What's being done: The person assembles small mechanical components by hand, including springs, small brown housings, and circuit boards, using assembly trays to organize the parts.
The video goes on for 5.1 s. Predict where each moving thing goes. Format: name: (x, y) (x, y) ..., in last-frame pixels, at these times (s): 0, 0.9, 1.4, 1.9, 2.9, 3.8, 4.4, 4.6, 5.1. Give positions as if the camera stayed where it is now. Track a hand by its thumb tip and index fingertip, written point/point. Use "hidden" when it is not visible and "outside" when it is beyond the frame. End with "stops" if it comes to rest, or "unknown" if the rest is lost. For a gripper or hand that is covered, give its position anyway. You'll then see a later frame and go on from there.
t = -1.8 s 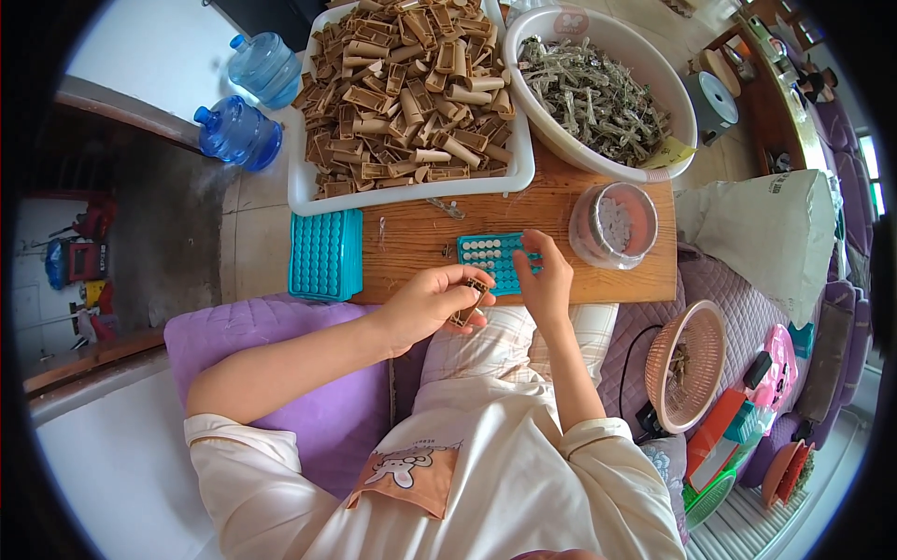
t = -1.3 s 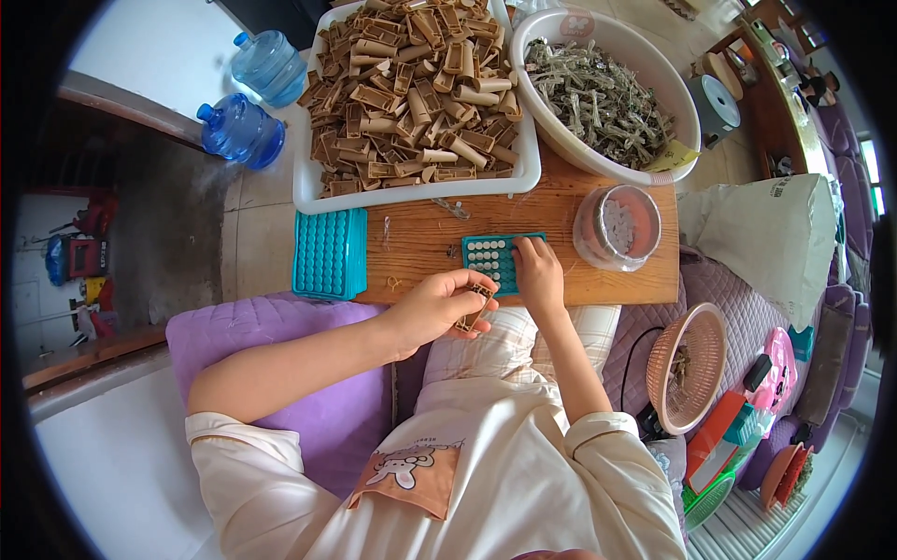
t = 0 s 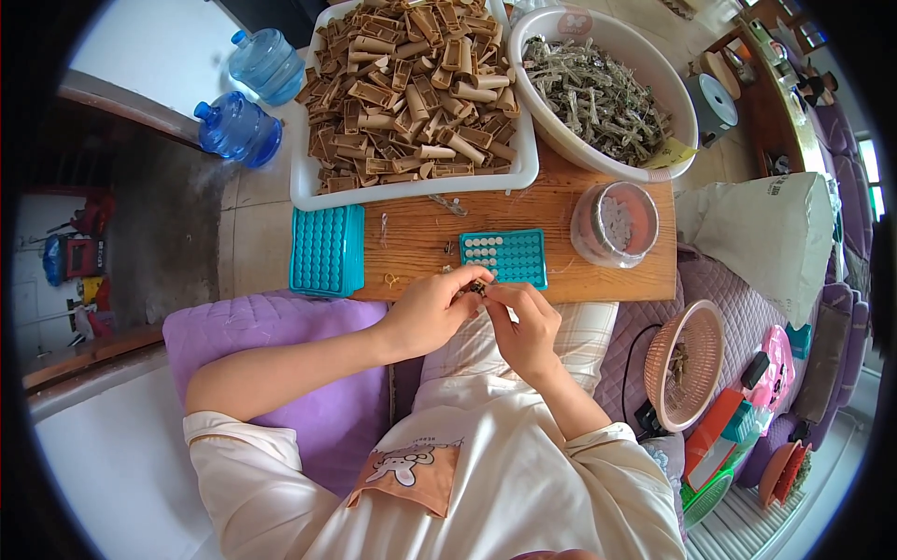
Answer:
brown housing half with circuit board: (475, 291) (475, 304) (480, 289) (479, 279) (477, 284) (458, 261) (456, 258) (455, 252) (461, 249)
left hand: (477, 300)/(487, 281) (482, 301)/(496, 296) (484, 293)/(494, 282) (482, 289)/(492, 265) (475, 294)/(484, 268) (468, 254)/(481, 245) (452, 241)/(467, 232) (446, 235)/(466, 226) (452, 234)/(468, 219)
right hand: (492, 296)/(496, 292) (511, 239)/(511, 226) (516, 249)/(514, 241) (496, 290)/(500, 281) (491, 294)/(496, 280) (472, 199)/(473, 178) (440, 160)/(441, 153) (442, 158)/(442, 151) (471, 145)/(475, 138)

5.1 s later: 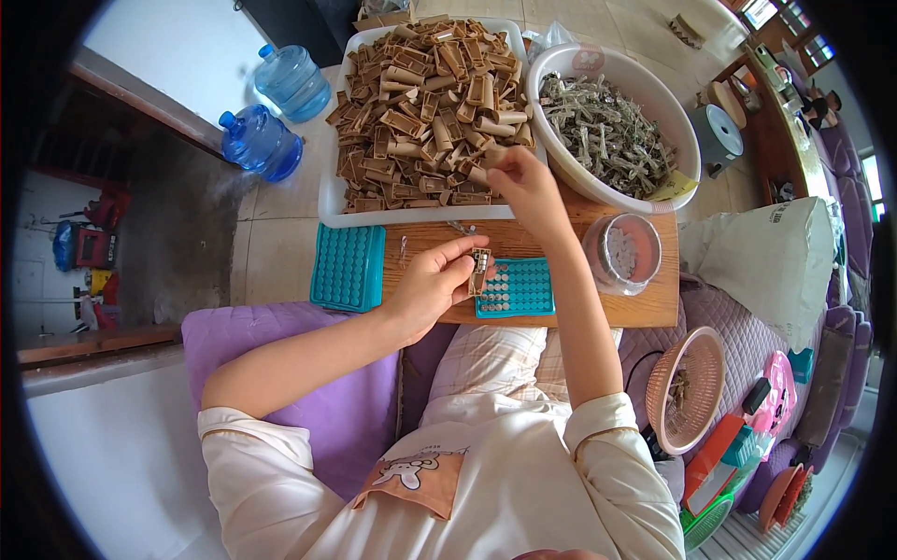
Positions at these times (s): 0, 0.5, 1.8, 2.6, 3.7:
brown housing half with circuit board: (478, 272) (479, 257) (479, 298) (462, 254) (473, 256)
brown housing cover half: (495, 158) (512, 261) (486, 297) (464, 254) (473, 257)
left hand: (471, 257)/(486, 245) (474, 258)/(485, 234) (499, 316)/(496, 281) (451, 237)/(478, 239) (457, 239)/(484, 245)
right hand: (491, 177)/(494, 170) (515, 273)/(509, 248) (445, 308)/(447, 303) (533, 289)/(502, 284) (619, 244)/(617, 236)

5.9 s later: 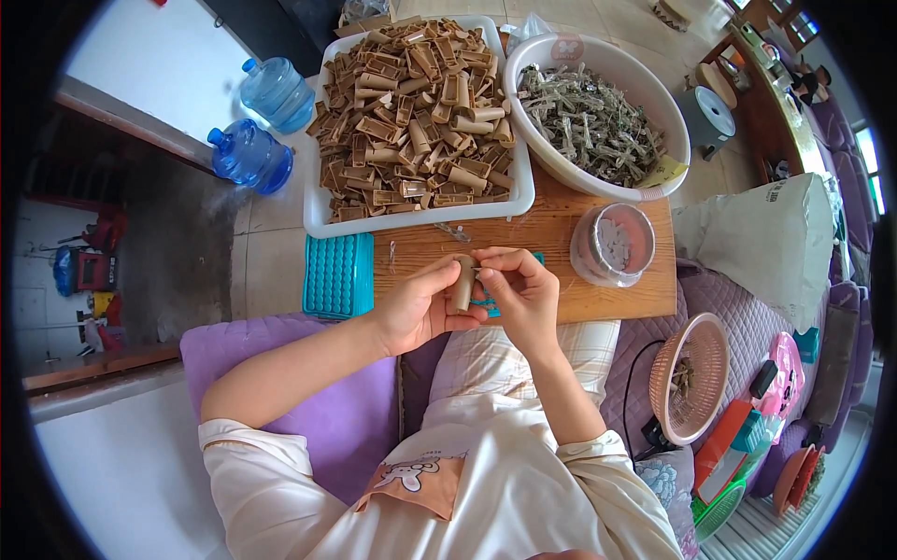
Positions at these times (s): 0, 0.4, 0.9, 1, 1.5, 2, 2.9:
brown housing half with circuit board: (462, 281) (458, 278) (455, 267) (458, 266) (500, 325) (497, 347) (591, 307)
brown housing cover half: (462, 283) (458, 279) (455, 269) (459, 267) (501, 325) (499, 348) (592, 308)
left hand: (451, 259)/(478, 268) (447, 258)/(469, 275) (442, 248)/(467, 266) (445, 247)/(470, 263) (488, 351)/(496, 348) (483, 351)/(489, 351) (478, 333)/(492, 275)
right hand: (486, 270)/(485, 266) (473, 266)/(474, 262) (470, 252)/(468, 249) (476, 247)/(472, 245) (528, 290)/(472, 304) (536, 344)/(479, 338) (606, 311)/(591, 297)

